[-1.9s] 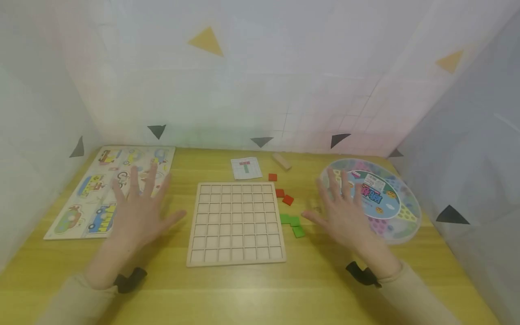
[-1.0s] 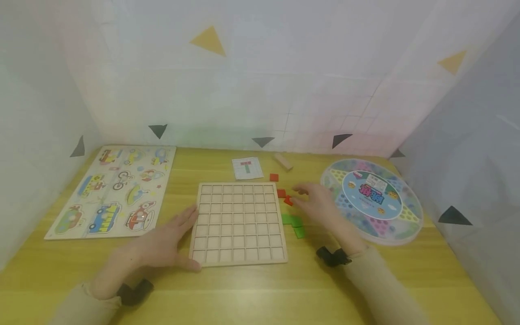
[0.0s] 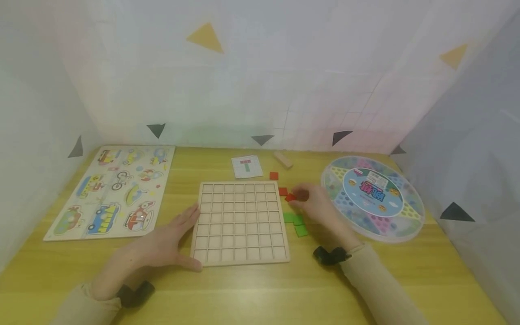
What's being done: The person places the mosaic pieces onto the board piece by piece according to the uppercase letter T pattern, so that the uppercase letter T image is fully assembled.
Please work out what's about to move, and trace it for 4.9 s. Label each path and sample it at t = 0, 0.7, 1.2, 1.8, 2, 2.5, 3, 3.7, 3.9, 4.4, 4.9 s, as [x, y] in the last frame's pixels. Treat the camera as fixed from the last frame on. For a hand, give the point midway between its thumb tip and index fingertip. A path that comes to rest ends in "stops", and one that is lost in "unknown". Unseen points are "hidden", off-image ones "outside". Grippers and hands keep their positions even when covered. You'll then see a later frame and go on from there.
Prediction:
red square mosaic tile: [290, 198] [290, 198] [290, 198] [290, 194] [287, 194] [266, 188] [244, 188] [226, 192] [224, 192] [225, 193] [227, 195]
right hand: [295, 197] [296, 196] [297, 195] [297, 193] [294, 192] [273, 187] [251, 187] [233, 189] stops

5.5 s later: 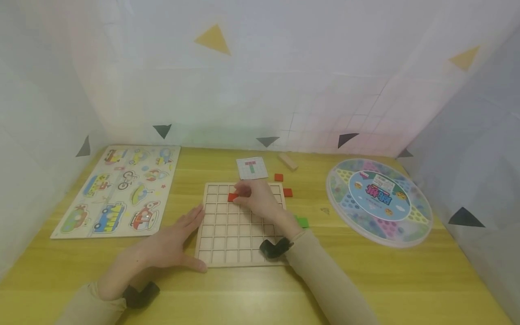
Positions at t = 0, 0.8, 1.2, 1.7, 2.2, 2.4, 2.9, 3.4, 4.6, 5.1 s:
right hand: [239, 194] [239, 194] [239, 194] [240, 195] [241, 193] [246, 186] [279, 177] [289, 182] [294, 189] [294, 190]

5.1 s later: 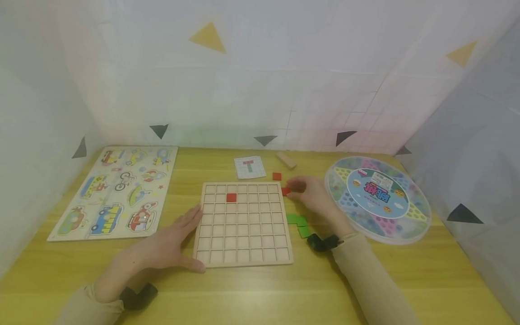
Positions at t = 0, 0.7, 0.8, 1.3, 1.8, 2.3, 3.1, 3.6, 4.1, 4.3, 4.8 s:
red square mosaic tile: [286, 191] [286, 191] [286, 191] [286, 191] [286, 191] [285, 188] [277, 188] [255, 183] [243, 187] [241, 188] [233, 193]
right hand: [292, 189] [292, 189] [291, 189] [291, 189] [293, 187] [292, 186] [283, 187] [262, 181] [249, 186] [247, 187] [240, 193]

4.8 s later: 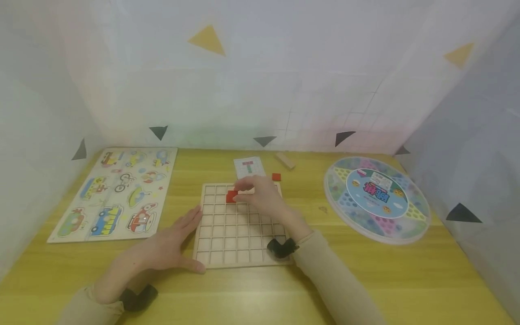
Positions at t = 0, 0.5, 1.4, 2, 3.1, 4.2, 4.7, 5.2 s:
right hand: [239, 193] [241, 194] [247, 195] [247, 196] [247, 196] [245, 194] [259, 176] [275, 170]

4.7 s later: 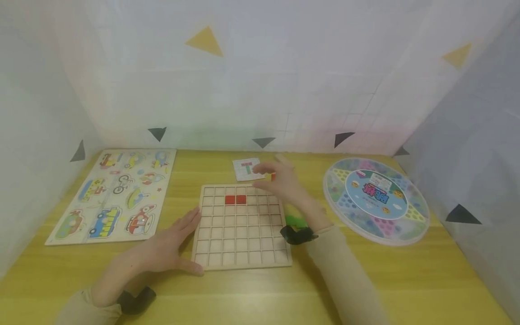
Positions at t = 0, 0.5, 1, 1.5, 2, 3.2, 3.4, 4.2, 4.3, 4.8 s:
right hand: [258, 178] [274, 171] [280, 175] [282, 177] [283, 179] [288, 180] [289, 181] [288, 177] [288, 177] [280, 177]

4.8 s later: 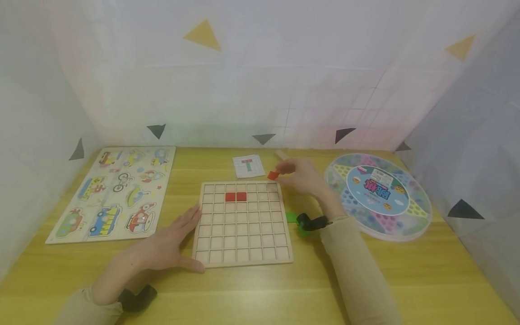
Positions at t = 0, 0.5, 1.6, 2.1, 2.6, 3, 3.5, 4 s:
red square mosaic tile: [273, 176] [263, 181] [253, 194] stops
right hand: [281, 175] [270, 178] [260, 193] [259, 194] [259, 194] [260, 194] stops

